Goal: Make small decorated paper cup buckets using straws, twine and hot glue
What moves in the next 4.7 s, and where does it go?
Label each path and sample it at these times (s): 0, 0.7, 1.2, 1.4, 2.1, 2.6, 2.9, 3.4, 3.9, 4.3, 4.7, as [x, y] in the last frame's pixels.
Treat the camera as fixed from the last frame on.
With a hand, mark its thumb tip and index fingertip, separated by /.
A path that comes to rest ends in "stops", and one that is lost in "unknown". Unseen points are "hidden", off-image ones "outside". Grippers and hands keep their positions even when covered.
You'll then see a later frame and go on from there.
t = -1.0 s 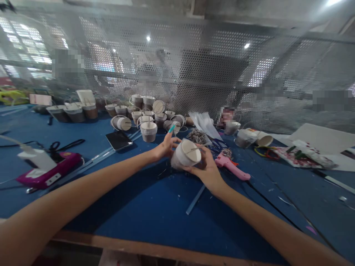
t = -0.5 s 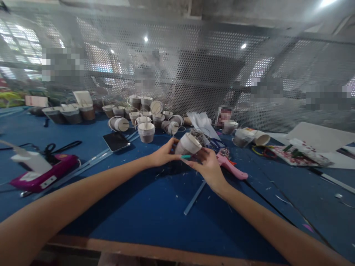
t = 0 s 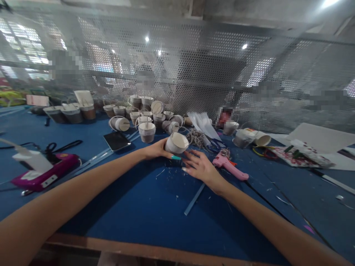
paper cup bucket with twine handle: [176, 145] [173, 147] [174, 148] [176, 148] [177, 148] [177, 149] [178, 142] [183, 155] [186, 153] [186, 158] [185, 159]
thin wooden stick: hidden hidden hidden hidden [204, 161] [203, 160] [189, 153] [188, 153] [193, 146] [200, 153] [201, 154]
left hand: [173, 158]/[179, 140] [165, 153]/[174, 138] [162, 151]/[175, 139] [164, 152]/[176, 139] [167, 148]/[180, 141] [167, 148]/[180, 142] [166, 144]/[177, 138] [171, 149]/[178, 152] [181, 170]/[190, 146] [179, 172]/[191, 153] [179, 174]/[191, 154]
right hand: [186, 169]/[191, 153] [188, 168]/[192, 167] [185, 172]/[185, 163] [179, 172]/[187, 167] [186, 161]/[186, 167] [181, 165]/[186, 170] [192, 158]/[190, 162] [187, 171]/[193, 141] [191, 158]/[200, 150] [199, 153]/[204, 151] [200, 153]/[203, 158]

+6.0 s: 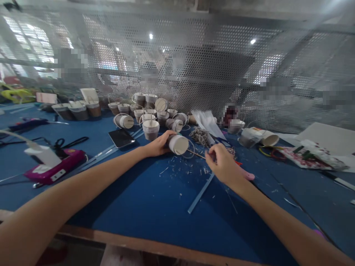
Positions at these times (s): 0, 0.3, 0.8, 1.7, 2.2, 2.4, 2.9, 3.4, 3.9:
pink hot glue gun: [245, 174] [222, 157] [226, 156] [204, 157] stops
left hand: [173, 152]/[179, 135] [171, 152]/[181, 134] [169, 150]/[180, 136] [171, 149]/[184, 142] stops
right hand: [206, 154]/[209, 156] [221, 161]/[227, 157] [232, 160]/[236, 156] [198, 162]/[197, 167] [195, 163]/[194, 167] [195, 162]/[193, 166] [197, 163]/[195, 167] [199, 164]/[201, 170] [199, 165]/[199, 170]

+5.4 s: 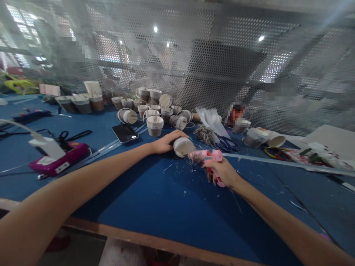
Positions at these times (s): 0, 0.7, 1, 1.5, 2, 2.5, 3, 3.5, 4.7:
paper cup bucket with twine handle: [183, 147] [183, 147] [183, 147] [183, 147] [183, 146] [178, 136] [182, 141] [188, 149] [188, 149]
pink hot glue gun: [211, 157] [212, 157] [212, 157] [212, 158] [217, 156] [244, 157] [259, 169] stops
thin wooden stick: hidden hidden hidden hidden hidden [205, 154] [205, 155] [199, 160] [198, 160]
left hand: [176, 148]/[189, 139] [176, 147]/[189, 139] [176, 148]/[189, 139] [176, 148]/[189, 139] [177, 150]/[188, 137] [175, 140]/[182, 128] [174, 150]/[184, 135] [179, 156]/[191, 142] [180, 156]/[191, 142]
right hand: [204, 165]/[205, 169] [203, 164]/[208, 171] [203, 164]/[203, 167] [203, 164]/[202, 167] [207, 162]/[207, 167] [249, 160]/[254, 158] [203, 157]/[206, 154] [199, 160]/[203, 171] [198, 161]/[202, 173]

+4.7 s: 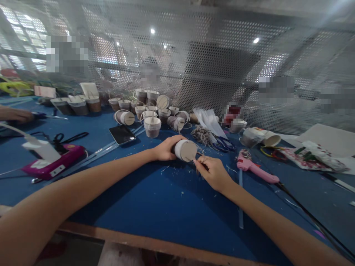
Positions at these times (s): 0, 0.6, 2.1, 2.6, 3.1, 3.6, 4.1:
paper cup bucket with twine handle: [185, 150] [185, 155] [188, 146] [191, 147] [186, 138] [179, 132] [178, 129]
thin wooden stick: [195, 160] [203, 154] [194, 147] [201, 150] [201, 154] [195, 151] [200, 147]
left hand: [177, 157]/[189, 143] [177, 159]/[191, 147] [187, 156]/[189, 134] [185, 155]/[192, 137] [187, 152]/[184, 133] [182, 144]/[176, 129] [177, 138]/[175, 123]
right hand: [195, 161]/[199, 173] [211, 155]/[204, 163] [194, 166]/[196, 143] [207, 152]/[209, 159] [209, 152]/[210, 151] [201, 155]/[202, 167] [201, 153]/[200, 149]

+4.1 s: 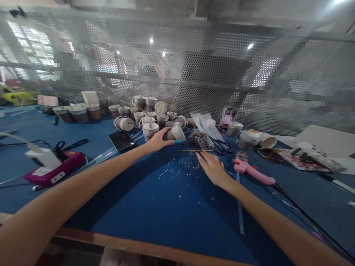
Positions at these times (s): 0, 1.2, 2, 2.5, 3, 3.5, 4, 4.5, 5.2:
paper cup bucket with twine handle: [175, 134] [165, 127] [167, 129] [168, 131] [174, 134] [175, 134] [169, 133] stops
bunch of twine strands: hidden hidden [197, 123] [234, 89] [216, 107] [214, 114] [206, 101] [211, 115] [237, 108]
single twine strand: hidden hidden hidden hidden hidden hidden hidden [184, 120] [118, 148]
left hand: [174, 142]/[172, 128] [170, 139]/[166, 127] [171, 140]/[165, 129] [169, 140]/[166, 130] [172, 144]/[170, 127] [169, 139]/[170, 123] [179, 130]/[187, 115] [175, 120]/[171, 129] [130, 142]/[134, 137]
right hand: [197, 156]/[197, 152] [183, 144]/[186, 140] [195, 116]/[201, 122] [258, 68]/[255, 79] [222, 90]/[222, 99] [211, 102]/[216, 108] [210, 84]/[213, 89] [210, 109]/[219, 114] [236, 101]/[241, 108]

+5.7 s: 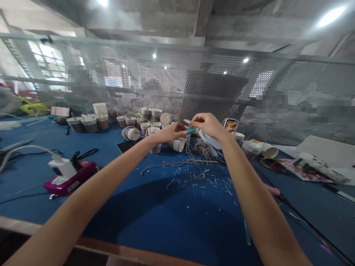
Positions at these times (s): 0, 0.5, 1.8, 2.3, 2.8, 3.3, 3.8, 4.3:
bunch of twine strands: [190, 139] [195, 135] [194, 128] [213, 126] [211, 127] [225, 133] [200, 140] [194, 141]
curled twine strand: hidden hidden [165, 149] [158, 172] [157, 174] [158, 173] hidden hidden
left hand: [188, 132]/[188, 131] [189, 134]/[189, 140] [157, 99]/[160, 109] [170, 141]/[159, 145] [160, 162]/[160, 162] [149, 164]/[144, 159] unknown
right hand: [188, 121]/[193, 126] [189, 118]/[195, 126] [197, 127]/[200, 126] [211, 127]/[214, 122] [207, 120]/[211, 126] [227, 127]/[230, 128] [198, 133]/[201, 136] [190, 134]/[195, 139]

